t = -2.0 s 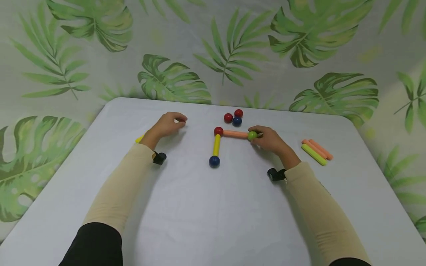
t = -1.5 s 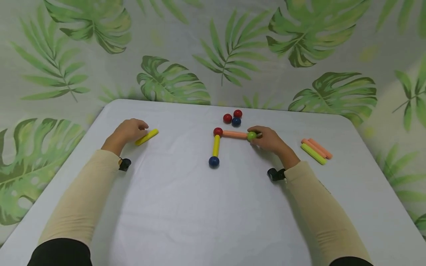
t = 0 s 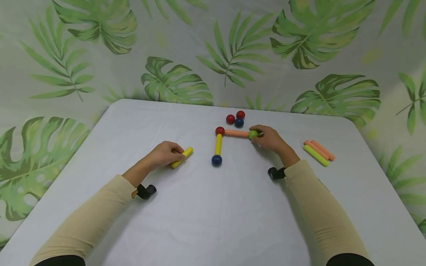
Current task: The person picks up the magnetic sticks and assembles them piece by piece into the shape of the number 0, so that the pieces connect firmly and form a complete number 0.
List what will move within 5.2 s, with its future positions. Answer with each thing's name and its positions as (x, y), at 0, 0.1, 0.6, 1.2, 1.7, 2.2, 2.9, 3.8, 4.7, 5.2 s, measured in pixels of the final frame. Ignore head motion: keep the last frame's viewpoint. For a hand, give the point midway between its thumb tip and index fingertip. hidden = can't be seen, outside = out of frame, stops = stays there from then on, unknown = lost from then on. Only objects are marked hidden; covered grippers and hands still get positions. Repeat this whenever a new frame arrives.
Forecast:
yellow magnetic stick: (182, 157) (185, 160) (203, 180) (207, 176) (208, 176) (210, 175) (211, 174) stops
left hand: (187, 155) (191, 157) (210, 177) (216, 171) (215, 169) (216, 169) (213, 165) (219, 156) stops
right hand: (253, 134) (253, 134) (253, 134) (253, 134) (252, 133) (253, 134) (253, 133) (253, 133) (250, 125) (241, 121)

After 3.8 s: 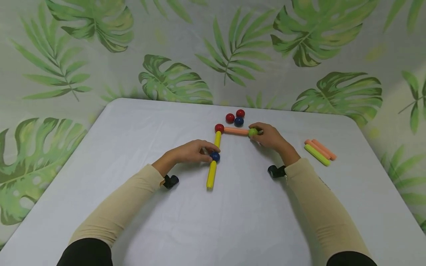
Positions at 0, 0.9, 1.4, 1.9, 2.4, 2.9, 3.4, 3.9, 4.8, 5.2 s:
blue magnetic ball: (238, 122) (238, 122) (238, 122) (239, 122) (245, 117) (235, 160) (224, 192) (217, 195) stops
right hand: (253, 132) (250, 124) (241, 120) (242, 121) (246, 118) (236, 160) (225, 191) (219, 194) stops

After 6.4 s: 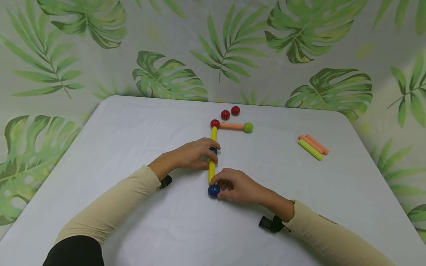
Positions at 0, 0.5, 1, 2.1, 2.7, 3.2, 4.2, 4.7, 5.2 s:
lime green magnetic stick: (311, 149) (311, 149) (311, 149) (311, 149) (311, 149) (311, 149) (307, 151) (306, 153) (284, 160)
left hand: (215, 164) (215, 163) (209, 170) (213, 189) (211, 181) (207, 147) (216, 150) stops
right hand: (217, 190) (218, 188) (231, 175) (241, 162) (288, 142) (315, 150) (310, 153) (310, 154) (291, 160)

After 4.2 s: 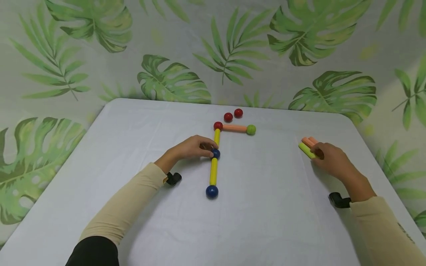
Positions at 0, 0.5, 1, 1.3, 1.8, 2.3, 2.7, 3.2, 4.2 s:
blue magnetic ball: (212, 191) (212, 191) (212, 191) (213, 191) (215, 187) (215, 184) stops
lime green magnetic stick: (310, 153) (309, 155) (287, 162) (277, 167) (265, 175) (254, 179) (247, 180) (242, 181) (237, 185)
right hand: (313, 155) (313, 156) (294, 163) (283, 167) (270, 174) (259, 179) (252, 181) (246, 180) (241, 185)

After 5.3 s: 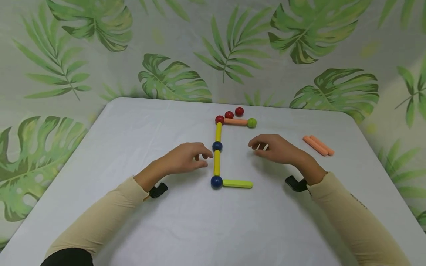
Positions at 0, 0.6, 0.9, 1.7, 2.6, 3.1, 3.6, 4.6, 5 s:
red magnetic ball: (229, 115) (229, 115) (229, 115) (229, 115) (228, 115) (232, 112) (242, 120) (265, 166) (267, 174)
left hand: (213, 160) (221, 182) stops
right hand: (254, 150) (240, 124) (239, 120) (227, 116) (229, 117) (231, 116) (243, 123) (266, 166) (268, 173)

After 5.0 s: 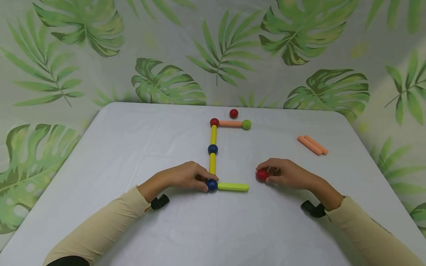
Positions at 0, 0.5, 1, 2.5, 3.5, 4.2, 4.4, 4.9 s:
red magnetic ball: (262, 175) (260, 179) (257, 185) (255, 190) stops
left hand: (216, 184) (216, 184) (216, 185) (215, 184) (211, 148) (216, 148) stops
right hand: (263, 175) (260, 180) (258, 185) (256, 189) (264, 175) (290, 149) (299, 143) (309, 143)

